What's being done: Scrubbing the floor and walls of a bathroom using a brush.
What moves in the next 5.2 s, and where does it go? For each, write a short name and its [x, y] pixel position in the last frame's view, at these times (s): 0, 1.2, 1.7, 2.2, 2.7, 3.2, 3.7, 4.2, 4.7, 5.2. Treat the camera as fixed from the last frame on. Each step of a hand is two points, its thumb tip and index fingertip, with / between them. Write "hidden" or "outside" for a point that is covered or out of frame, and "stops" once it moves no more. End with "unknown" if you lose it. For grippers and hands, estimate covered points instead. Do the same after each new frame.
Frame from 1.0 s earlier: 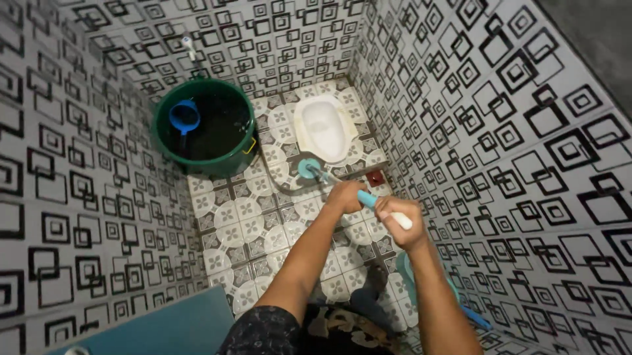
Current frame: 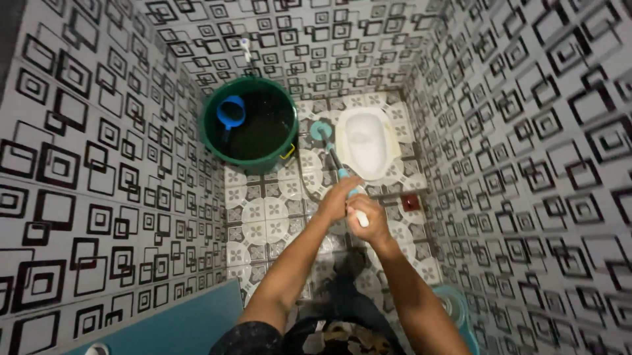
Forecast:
teal long-handled spin mop: [339, 167] [335, 84] [306, 83] [284, 81] [284, 82] [281, 75] [279, 76] [285, 84] [312, 85] [317, 94]
left hand: [355, 199]/[360, 181] [360, 114]/[360, 103] [337, 120]/[341, 112] [305, 118]/[308, 107] [319, 108]/[318, 103] [314, 114]/[316, 100] [310, 115]/[311, 104] [307, 119]/[310, 108] [335, 121]/[340, 113] [330, 130]/[331, 125]
right hand: [350, 209]/[350, 208] [359, 99]/[358, 104] [330, 107]/[333, 110] [293, 107]/[295, 110] [308, 101]/[310, 104] [299, 94]/[302, 99] [291, 98]/[293, 102] [300, 107]/[299, 108] [326, 109]/[325, 107] [322, 130]/[323, 130]

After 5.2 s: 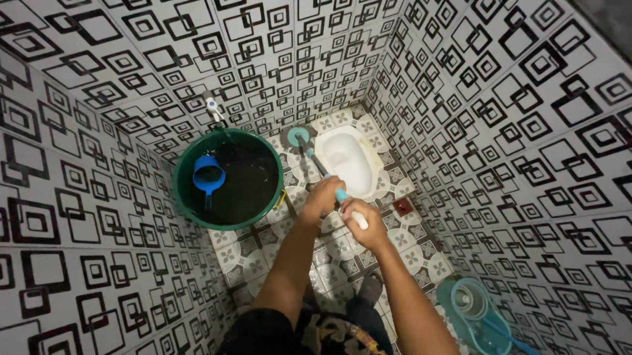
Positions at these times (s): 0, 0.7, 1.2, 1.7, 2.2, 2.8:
teal long-handled spin mop: [323, 171] [321, 182] [328, 193] [350, 204] [352, 210] [333, 200]
left hand: [341, 198]/[341, 193] [341, 208]/[341, 200] [355, 214]/[350, 210] [374, 226]/[375, 218] [379, 228]/[374, 222] [358, 219]/[358, 211]
right hand: [345, 216]/[346, 217] [346, 231]/[348, 230] [362, 234]/[361, 234] [397, 246]/[395, 246] [399, 254]/[399, 257] [371, 244]/[371, 244]

